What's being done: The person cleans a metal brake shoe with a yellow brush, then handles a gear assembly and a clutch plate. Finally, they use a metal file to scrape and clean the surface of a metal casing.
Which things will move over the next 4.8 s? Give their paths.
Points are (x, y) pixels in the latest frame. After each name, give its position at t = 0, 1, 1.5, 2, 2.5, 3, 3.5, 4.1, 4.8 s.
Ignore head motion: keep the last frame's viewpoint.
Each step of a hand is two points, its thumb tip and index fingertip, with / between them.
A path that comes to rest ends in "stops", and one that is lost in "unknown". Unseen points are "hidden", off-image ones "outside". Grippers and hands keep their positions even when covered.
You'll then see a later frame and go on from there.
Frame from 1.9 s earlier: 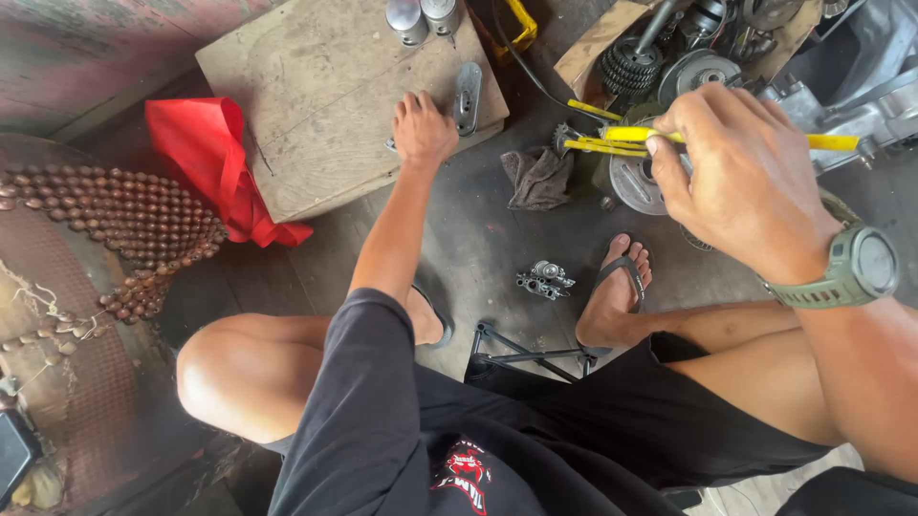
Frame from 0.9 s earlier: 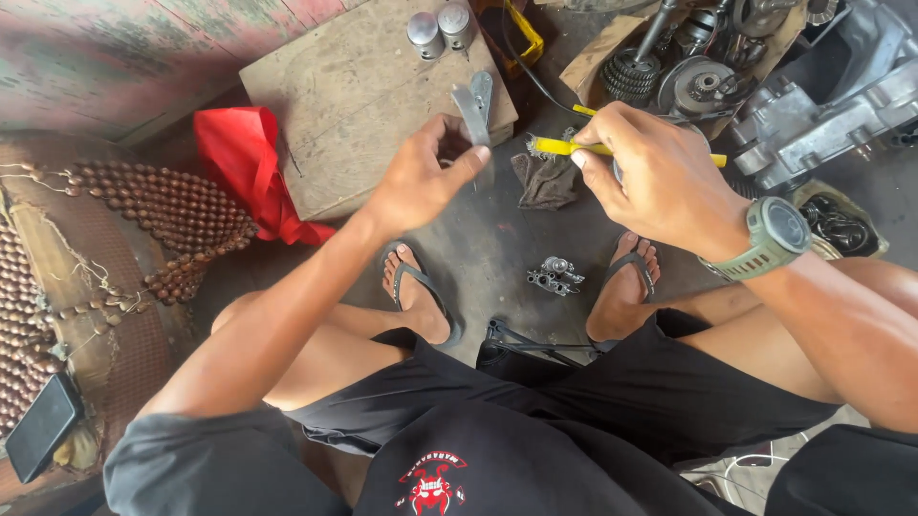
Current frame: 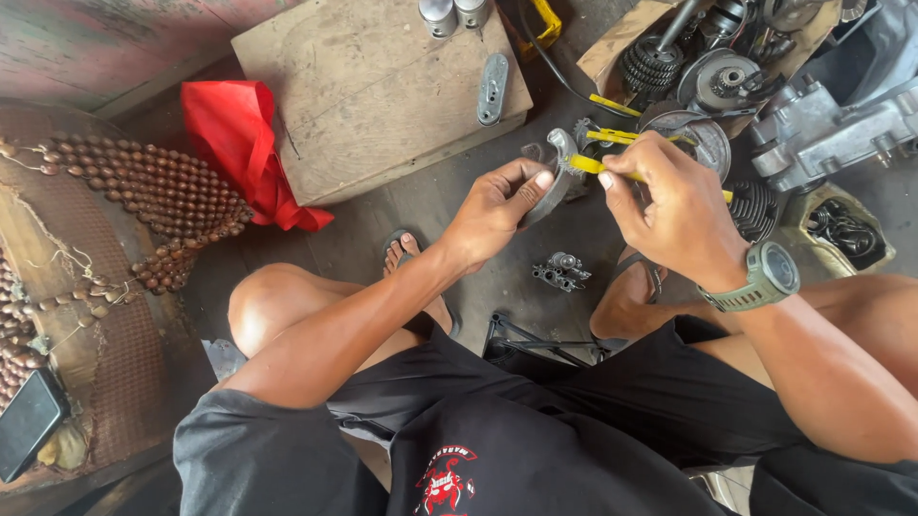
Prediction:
yellow-handled brush: (602, 168) (595, 187) (605, 175) (603, 180) (602, 175) (610, 178) stops
curved metal brake shoe: (562, 175) (576, 172) (573, 169) (566, 161) (581, 179) (579, 164) (578, 156) (583, 164) (589, 172)
left hand: (545, 174)/(557, 184) (562, 185)/(573, 180) (565, 191)/(573, 179) (560, 181)/(569, 174) (573, 209)/(576, 200) (570, 188)/(575, 186) (569, 181)/(572, 178) (576, 186)/(577, 186) (585, 198)/(586, 194)
right hand: (608, 172)/(611, 167) (594, 195)/(605, 193) (606, 184)/(617, 180) (609, 185)/(617, 186) (607, 183)/(615, 186) (608, 186)/(623, 188) stops

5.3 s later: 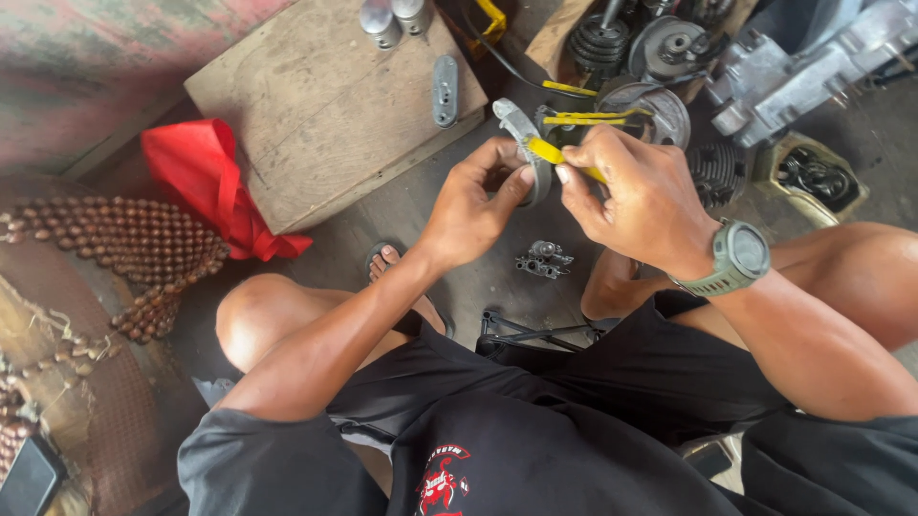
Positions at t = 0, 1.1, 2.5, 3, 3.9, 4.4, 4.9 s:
yellow-handled brush: (562, 158) (602, 171) (568, 155) (563, 156) (540, 176) stops
curved metal brake shoe: (531, 148) (571, 156) (528, 141) (539, 164) (499, 155) (506, 176) (497, 148)
left hand: (530, 170)/(533, 166) (565, 178)/(568, 178) (525, 165)/(529, 159) (545, 191)/(546, 184) (500, 184)/(503, 179) (510, 201)/(513, 199) (492, 170)/(496, 171)
right hand: (561, 164)/(574, 163) (610, 181)/(620, 188) (574, 162)/(585, 173) (570, 163)/(579, 172) (541, 184)/(552, 189) stops

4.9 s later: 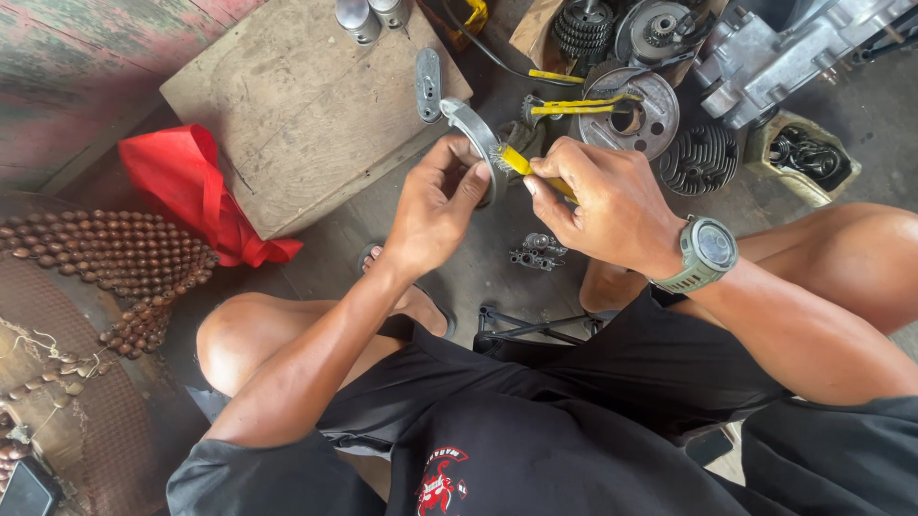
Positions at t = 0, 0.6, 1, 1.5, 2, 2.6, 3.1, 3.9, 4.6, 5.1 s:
left hand: (482, 168)/(487, 169) (490, 181)/(495, 178) (485, 171)/(488, 168) (472, 157)/(478, 154) (495, 178)/(496, 173) (488, 168)/(492, 162) (503, 182)/(508, 178) (496, 175)/(502, 168) (495, 177)/(498, 173) (485, 166)/(491, 161)
right hand: (528, 175)/(545, 181) (519, 189)/(536, 190) (519, 190)/(536, 187) (516, 191)/(530, 184) (524, 182)/(536, 174) (527, 185)/(535, 176) (529, 180)/(537, 171) (531, 176)/(543, 171) (530, 181)/(541, 178) (526, 185)/(537, 182)

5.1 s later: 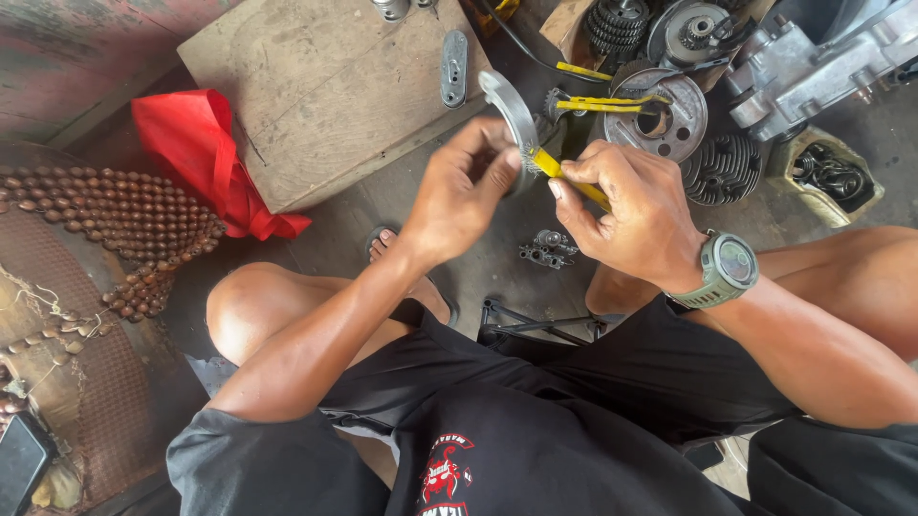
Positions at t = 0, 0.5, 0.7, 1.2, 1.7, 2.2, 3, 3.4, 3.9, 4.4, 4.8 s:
yellow-handled brush: (561, 171) (562, 170) (558, 176) (554, 181) (557, 177) (557, 176) (553, 180) (555, 178) (555, 180) (552, 187) (551, 187)
curved metal brake shoe: (519, 122) (533, 146) (515, 121) (530, 148) (515, 131) (515, 127) (517, 139) (517, 142) (520, 148) (501, 125) (499, 122)
left hand: (515, 156)/(521, 152) (531, 179)/(534, 174) (509, 152)/(517, 150) (525, 178)/(530, 174) (509, 158)/(516, 152) (511, 160)/(515, 153) (510, 169)/(517, 162) (512, 173)/(518, 167) (512, 174)/(519, 167) (492, 151)/(502, 148) (490, 149)/(501, 146)
right hand: (556, 180)/(568, 177) (558, 179)/(571, 175) (551, 185)/(563, 181) (548, 189)/(563, 186) (551, 187)/(566, 184) (549, 187)/(567, 181) (546, 190)/(562, 182) (548, 190)/(562, 181) (552, 191)/(565, 179) (546, 195)/(560, 187) (544, 196)/(558, 187)

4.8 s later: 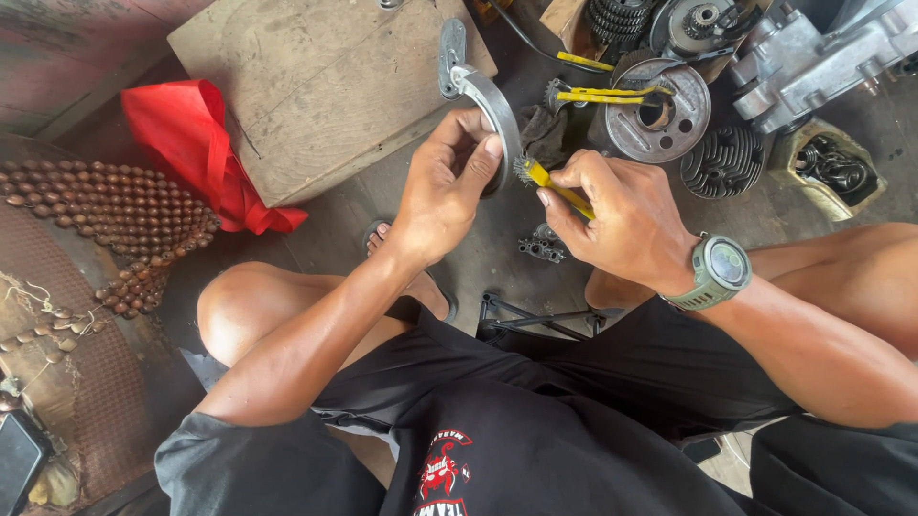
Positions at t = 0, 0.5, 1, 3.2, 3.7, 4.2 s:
yellow-handled brush: (552, 182) (551, 178) (554, 174) (448, 7) stops
curved metal brake shoe: (499, 115) (511, 129) (523, 148) (406, 35) stops
left hand: (490, 142)/(501, 139) (505, 154)/(513, 150) (516, 174)/(523, 169) (401, 48)/(395, 39) (602, 30)/outside (633, 67)/outside

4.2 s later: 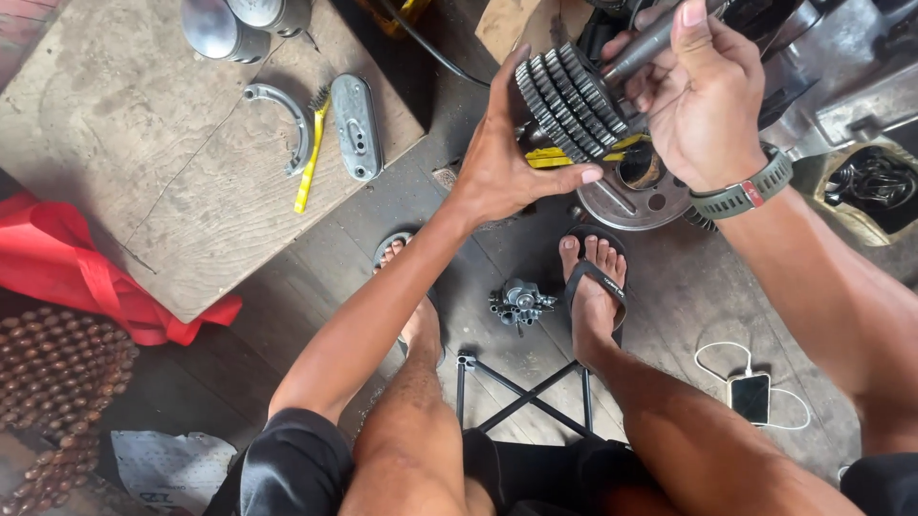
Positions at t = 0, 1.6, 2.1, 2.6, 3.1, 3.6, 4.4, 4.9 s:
gear stack on a long shaft: (574, 100) (462, 162) (451, 160) (449, 159) (442, 167) (424, 179) (432, 192) (437, 191)
round toothed clutch plate with geared shaft: (686, 24) (686, 24) (648, 14) (606, 2) (588, 51) (551, 103) (557, 132) (561, 130)
left hand: (593, 173)/(523, 44) (477, 204)/(438, 151) (468, 199)/(430, 147) (463, 199)/(432, 149) (451, 208)/(420, 158) (431, 220)/(417, 157) (438, 229)/(420, 168) (441, 230)/(430, 168)

